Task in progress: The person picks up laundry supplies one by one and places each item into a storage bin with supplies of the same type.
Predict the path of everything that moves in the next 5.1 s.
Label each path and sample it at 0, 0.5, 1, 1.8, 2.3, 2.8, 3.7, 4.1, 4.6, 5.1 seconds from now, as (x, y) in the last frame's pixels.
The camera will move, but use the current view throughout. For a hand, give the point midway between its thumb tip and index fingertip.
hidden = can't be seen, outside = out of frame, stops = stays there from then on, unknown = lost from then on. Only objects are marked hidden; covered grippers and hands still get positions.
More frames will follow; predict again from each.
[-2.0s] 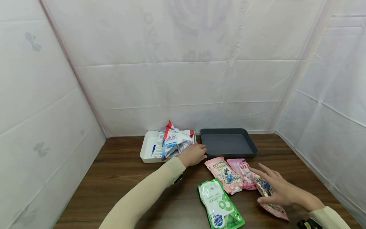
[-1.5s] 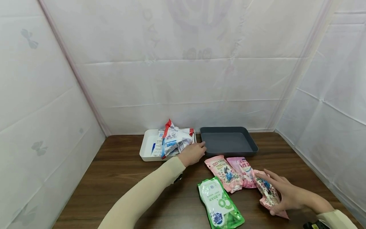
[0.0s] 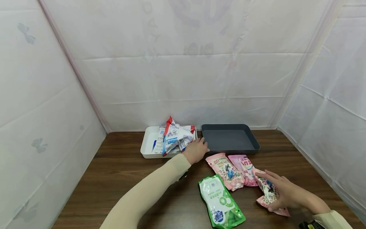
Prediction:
pink floral detergent pouch: (269, 191) (269, 192) (268, 191) (268, 191) (268, 191) (269, 191) (274, 188) (275, 186) (276, 180) (274, 170)
right hand: (257, 192) (257, 191) (257, 191) (256, 190) (255, 190) (256, 190) (261, 184) (262, 182) (262, 176) (259, 163)

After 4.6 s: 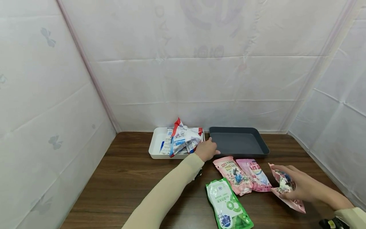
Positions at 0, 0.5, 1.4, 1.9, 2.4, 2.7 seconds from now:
pink floral detergent pouch: (285, 186) (284, 176) (270, 153) (261, 145) (255, 140) (250, 138)
right hand: (270, 181) (268, 168) (259, 147) (251, 139) (246, 135) (242, 132)

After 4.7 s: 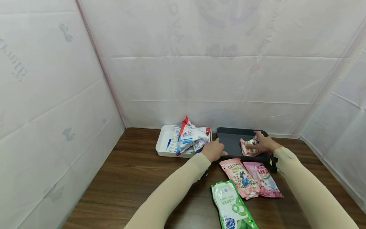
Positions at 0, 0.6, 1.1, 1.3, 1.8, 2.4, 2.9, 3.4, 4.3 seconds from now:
right hand: (247, 139) (250, 139) (250, 140) (250, 140) (252, 142) (250, 145) (249, 148) (248, 153) (242, 166)

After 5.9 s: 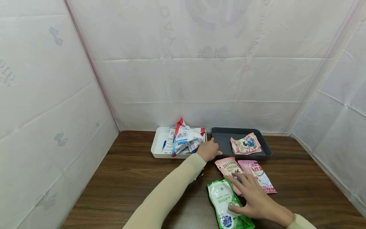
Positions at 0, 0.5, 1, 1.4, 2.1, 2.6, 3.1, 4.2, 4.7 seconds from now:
green and white detergent pouch: (229, 205) (229, 205) (226, 204) (225, 203) (223, 200) stops
right hand: (221, 192) (217, 200) (213, 204) (213, 206) (214, 209) (214, 210) (215, 209) (220, 211) (222, 210)

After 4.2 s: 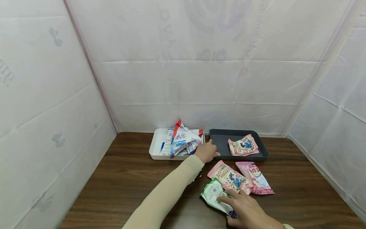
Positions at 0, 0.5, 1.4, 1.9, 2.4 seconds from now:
green and white detergent pouch: (221, 200) (222, 199) (229, 195) (231, 193) (231, 193)
right hand: (218, 212) (220, 211) (229, 204) (232, 203) (234, 201)

